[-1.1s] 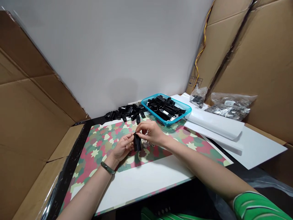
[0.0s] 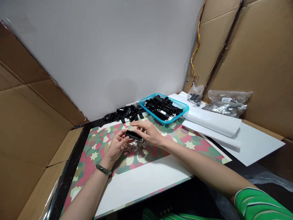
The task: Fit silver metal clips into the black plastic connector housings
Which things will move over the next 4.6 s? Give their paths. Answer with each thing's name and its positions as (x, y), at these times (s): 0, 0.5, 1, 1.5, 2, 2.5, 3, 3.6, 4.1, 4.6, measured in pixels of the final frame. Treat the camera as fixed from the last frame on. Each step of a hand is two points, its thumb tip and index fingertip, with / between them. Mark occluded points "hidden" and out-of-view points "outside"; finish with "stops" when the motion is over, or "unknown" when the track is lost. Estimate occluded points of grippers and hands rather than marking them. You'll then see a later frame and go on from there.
left hand: (130, 136)/(129, 131) (130, 137)/(129, 132) (130, 138)/(130, 133) (130, 138)/(130, 132) (129, 136)/(130, 131) (135, 138)/(133, 134) (136, 140)/(134, 134) (136, 140)/(135, 135) (134, 139)/(133, 132) (133, 136)/(127, 130)
right hand: (134, 130)/(129, 127) (132, 141)/(129, 139) (132, 141)/(129, 140) (132, 140)/(129, 140) (131, 138)/(126, 134) (133, 131)/(133, 126) (132, 136)/(131, 132) (131, 138)/(131, 134) (132, 137)/(132, 132) (132, 135)/(135, 133)

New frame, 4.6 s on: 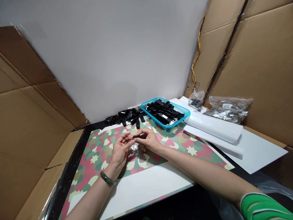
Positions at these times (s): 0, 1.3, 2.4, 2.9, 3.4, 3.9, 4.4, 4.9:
black plastic connector housing: (140, 136) (136, 140) (124, 135) (126, 137) (137, 141) stops
left hand: (134, 140)/(129, 133) (135, 141)/(134, 137) (123, 133)/(122, 130) (125, 134)/(126, 129) (135, 142)/(133, 136) (137, 145)/(135, 138) (137, 144)/(135, 138) (135, 144)/(134, 138)
right hand: (133, 139)/(137, 137) (132, 144)/(131, 132) (138, 137)/(138, 138) (137, 143)/(139, 144) (135, 138)/(137, 136) (135, 140)/(136, 141) (135, 140)/(135, 141) (134, 140)/(138, 136)

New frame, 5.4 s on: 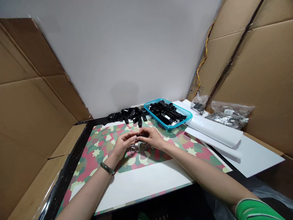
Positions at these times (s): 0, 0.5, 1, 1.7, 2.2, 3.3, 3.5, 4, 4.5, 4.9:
left hand: (137, 136)/(138, 133) (138, 137)/(138, 136) (138, 138)/(137, 135) (138, 139)/(138, 135) (137, 139)/(138, 136) (134, 139)/(134, 133) (134, 138)/(132, 133) (133, 130)/(134, 132) (133, 131)/(133, 138) (133, 132)/(134, 137)
right hand: (136, 137)/(137, 136) (138, 136)/(138, 139) (138, 134)/(139, 134) (137, 141)/(134, 141) (138, 140)/(133, 141) (139, 139)/(134, 134) (139, 139)/(135, 135) (138, 130)/(141, 142) (137, 133)/(136, 145) (136, 133)/(139, 144)

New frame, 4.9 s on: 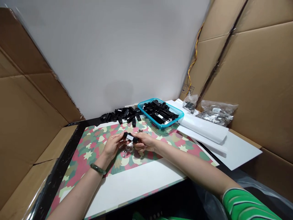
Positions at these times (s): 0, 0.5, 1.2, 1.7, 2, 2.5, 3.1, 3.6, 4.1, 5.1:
black plastic connector housing: hidden hidden (135, 119) (133, 131) (132, 132) (126, 129) (122, 129) (125, 131) (132, 137) (134, 141)
left hand: (126, 132)/(127, 137) (128, 135)/(128, 133) (137, 124)/(134, 127) (128, 133)/(128, 134) (128, 135)/(128, 136) (123, 131)/(119, 128) (121, 133)/(121, 128) (123, 134)/(123, 130) (127, 135)/(127, 132) (131, 140)/(130, 136)
right hand: (130, 133)/(132, 144) (163, 106)/(152, 106) (156, 108)/(153, 105) (136, 126)/(135, 127) (136, 128)/(135, 129) (135, 131)/(134, 129) (131, 148)/(130, 146) (132, 146)/(131, 146) (132, 134)/(132, 135) (132, 137)/(128, 139)

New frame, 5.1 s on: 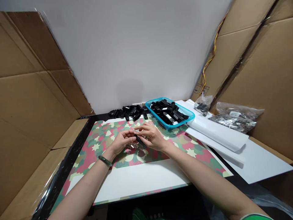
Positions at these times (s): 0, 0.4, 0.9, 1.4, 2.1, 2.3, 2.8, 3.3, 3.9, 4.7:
right hand: (138, 135)/(134, 136) (137, 139)/(134, 135) (136, 140)/(134, 138) (136, 138)/(131, 133) (137, 137)/(132, 133) (136, 137)/(131, 132) (137, 137)/(131, 132) (137, 137)/(131, 133) (137, 137)/(130, 132) (138, 135)/(134, 126)

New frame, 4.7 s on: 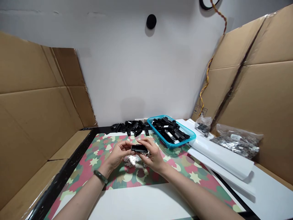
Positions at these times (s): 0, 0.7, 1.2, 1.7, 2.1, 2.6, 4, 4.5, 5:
left hand: (136, 152)/(133, 146) (135, 151)/(135, 146) (135, 151)/(135, 146) (134, 149)/(135, 145) (135, 149)/(135, 144) (135, 147)/(134, 142) (133, 143)/(134, 148) (133, 143)/(132, 146) (131, 142)/(129, 144)
right hand: (139, 152)/(136, 141) (137, 155)/(133, 147) (138, 155)/(132, 146) (137, 152)/(133, 142) (137, 153)/(133, 143) (140, 144)/(138, 138) (141, 142)/(141, 142) unknown

